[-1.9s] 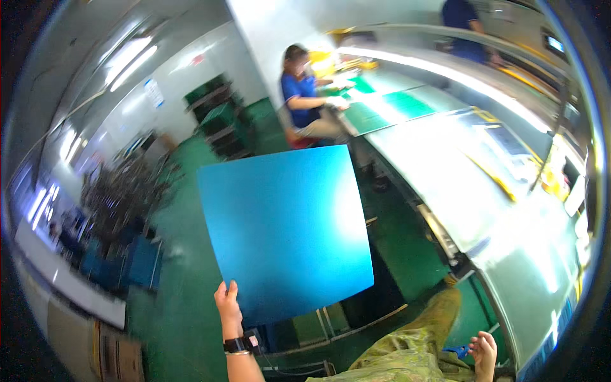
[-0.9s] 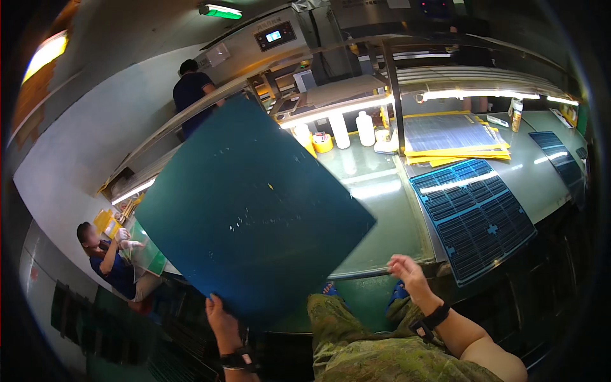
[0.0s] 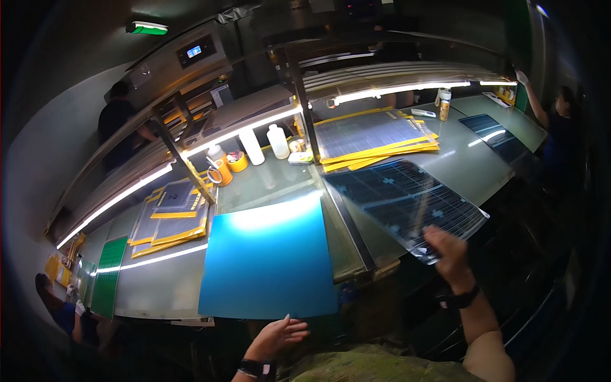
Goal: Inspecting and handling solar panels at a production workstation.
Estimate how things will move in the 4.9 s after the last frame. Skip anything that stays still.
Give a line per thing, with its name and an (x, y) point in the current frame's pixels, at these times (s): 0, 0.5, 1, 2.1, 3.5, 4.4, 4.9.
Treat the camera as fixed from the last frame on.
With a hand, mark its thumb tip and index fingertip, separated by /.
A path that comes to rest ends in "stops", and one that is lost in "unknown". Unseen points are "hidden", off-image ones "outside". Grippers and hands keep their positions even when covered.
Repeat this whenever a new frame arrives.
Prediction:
blue coated panel: (406, 203) (391, 221) (400, 225) (398, 222) (415, 213) stops
black grid-patterned transparent film: hidden (392, 221) (401, 225) (438, 146) (265, 266) (281, 251) (278, 257)
left hand: (285, 315)/(297, 317) (361, 273)/(369, 268) (365, 261)/(377, 262) (374, 242)/(387, 250) (199, 308)/(200, 307) (229, 315)/(224, 312) (217, 313)/(212, 312)
right hand: (441, 247)/(430, 236) (475, 228)/(469, 226) (377, 319)/(380, 304) (480, 176)/(487, 177) (340, 311)/(347, 311) (377, 277)/(381, 277) (374, 284)/(376, 271)

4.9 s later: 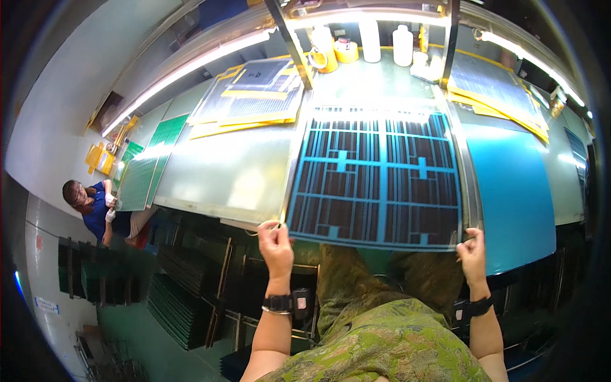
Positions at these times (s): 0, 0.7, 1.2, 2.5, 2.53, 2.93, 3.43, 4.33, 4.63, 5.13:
blue coated panel: (380, 177) (358, 196) (358, 201) (360, 199) (360, 199) (351, 196) (369, 153) (377, 178) (384, 180) (384, 180)
blue coated panel: (509, 194) (509, 194) (509, 194) (509, 194) (509, 194) (509, 194) (509, 194) (507, 189) (574, 154) (503, 202)
black grid-patterned transparent film: (380, 177) (358, 198) (358, 202) (360, 199) (360, 199) (350, 196) hidden hidden hidden hidden
left hand: (283, 226)/(277, 224) (270, 263)/(256, 247) (303, 157)/(290, 141) (287, 227)/(269, 207) (283, 241)/(267, 222) (247, 253)/(253, 256) (330, 257)/(325, 207) (361, 249)/(360, 218) (426, 208)/(444, 195) (459, 205)/(481, 220)
right hand: (459, 246)/(466, 233) (431, 146)/(426, 130) (428, 146)/(426, 130) (449, 258)/(446, 238) (449, 254)/(446, 235) (453, 219)/(440, 214) (454, 103)/(446, 106) (541, 233)/(535, 231) (579, 237)/(580, 229) (452, 290)/(465, 273)

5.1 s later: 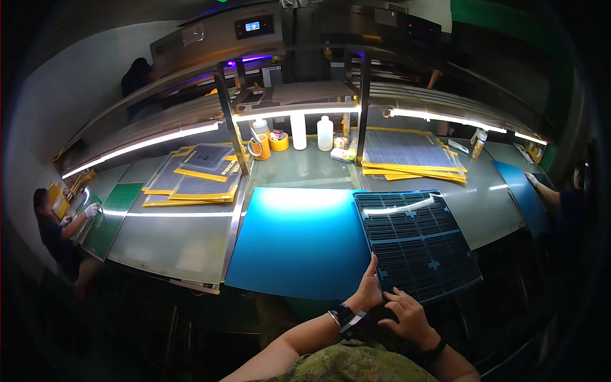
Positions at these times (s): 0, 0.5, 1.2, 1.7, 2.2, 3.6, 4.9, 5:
blue coated panel: (417, 242) (410, 247) (255, 211) (158, 306) outside outside hidden hidden
black striped film with crosses: (417, 242) (421, 232) (248, 179) (284, 193) (301, 199) (327, 216) (311, 241) (311, 252)
left hand: (373, 253)/(398, 261) (377, 251)/(401, 259) (285, 254)/(287, 246) (152, 357)/(147, 351) outside outside (228, 317)/(245, 311) (239, 301)/(255, 297)
right hand: (382, 321)/(391, 305) (428, 274)/(425, 278) (330, 270)/(312, 252) unknown

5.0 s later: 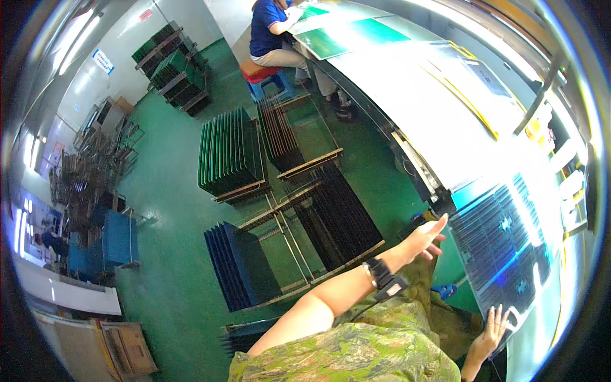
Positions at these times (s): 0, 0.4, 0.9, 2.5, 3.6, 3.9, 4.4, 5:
blue coated panel: (496, 239) (496, 239) (496, 239) (496, 239) (509, 255) (505, 255) (500, 257) (511, 253)
black striped film with crosses: (504, 250) (489, 260) (510, 249) (515, 241) (506, 255) (501, 255) (496, 257) (507, 252)
left hand: (441, 219)/(440, 226) (434, 235)/(428, 233) (450, 193)/(449, 193) (448, 211)/(450, 201) (444, 230)/(457, 224) (484, 209)/(493, 194) (509, 187)/(509, 168) (499, 194)/(496, 167)
right hand: (491, 327)/(494, 310) (471, 354)/(474, 354) (488, 337)/(484, 340) (485, 339)/(485, 345) (538, 283)/(544, 274) (539, 279)/(545, 272) (538, 283)/(545, 274) (471, 361)/(480, 352)

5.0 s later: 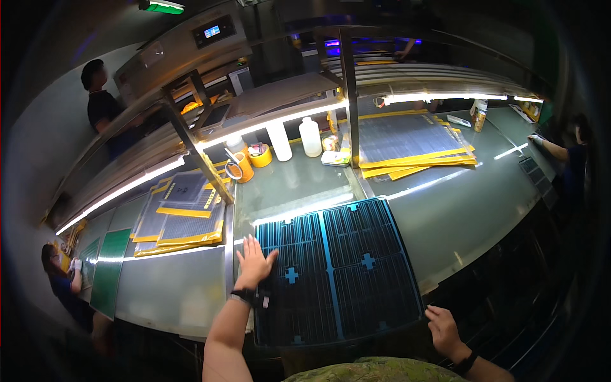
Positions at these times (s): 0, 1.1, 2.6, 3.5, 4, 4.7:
blue coated panel: (331, 272) (437, 52) hidden hidden hidden hidden
black striped film with crosses: (331, 272) (431, 54) hidden hidden hidden hidden
left hand: (276, 252)/(253, 240) (318, 301)/(317, 273) (291, 322)/(269, 300) (281, 316)/(262, 296) (266, 313)/(252, 295) (270, 314)/(254, 296)
right hand: (432, 323)/(428, 312) (496, 188)/(486, 168) (429, 252)/(433, 240) (421, 256)/(427, 246) (406, 254)/(414, 241) (405, 257)/(414, 242)

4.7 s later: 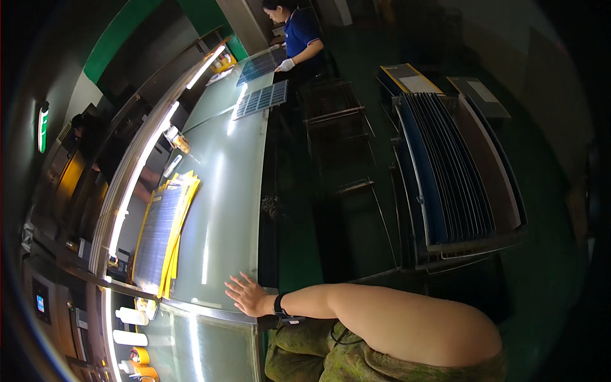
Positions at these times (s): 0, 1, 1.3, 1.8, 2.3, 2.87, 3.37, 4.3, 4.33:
right hand: (236, 304)/(227, 290) (236, 306)/(227, 292) (238, 304)/(229, 290) (246, 298)/(236, 286) (247, 298)/(235, 286) (246, 298)/(235, 286) (247, 297)/(235, 286) (432, 95)/(433, 96) (448, 103)/(450, 103)

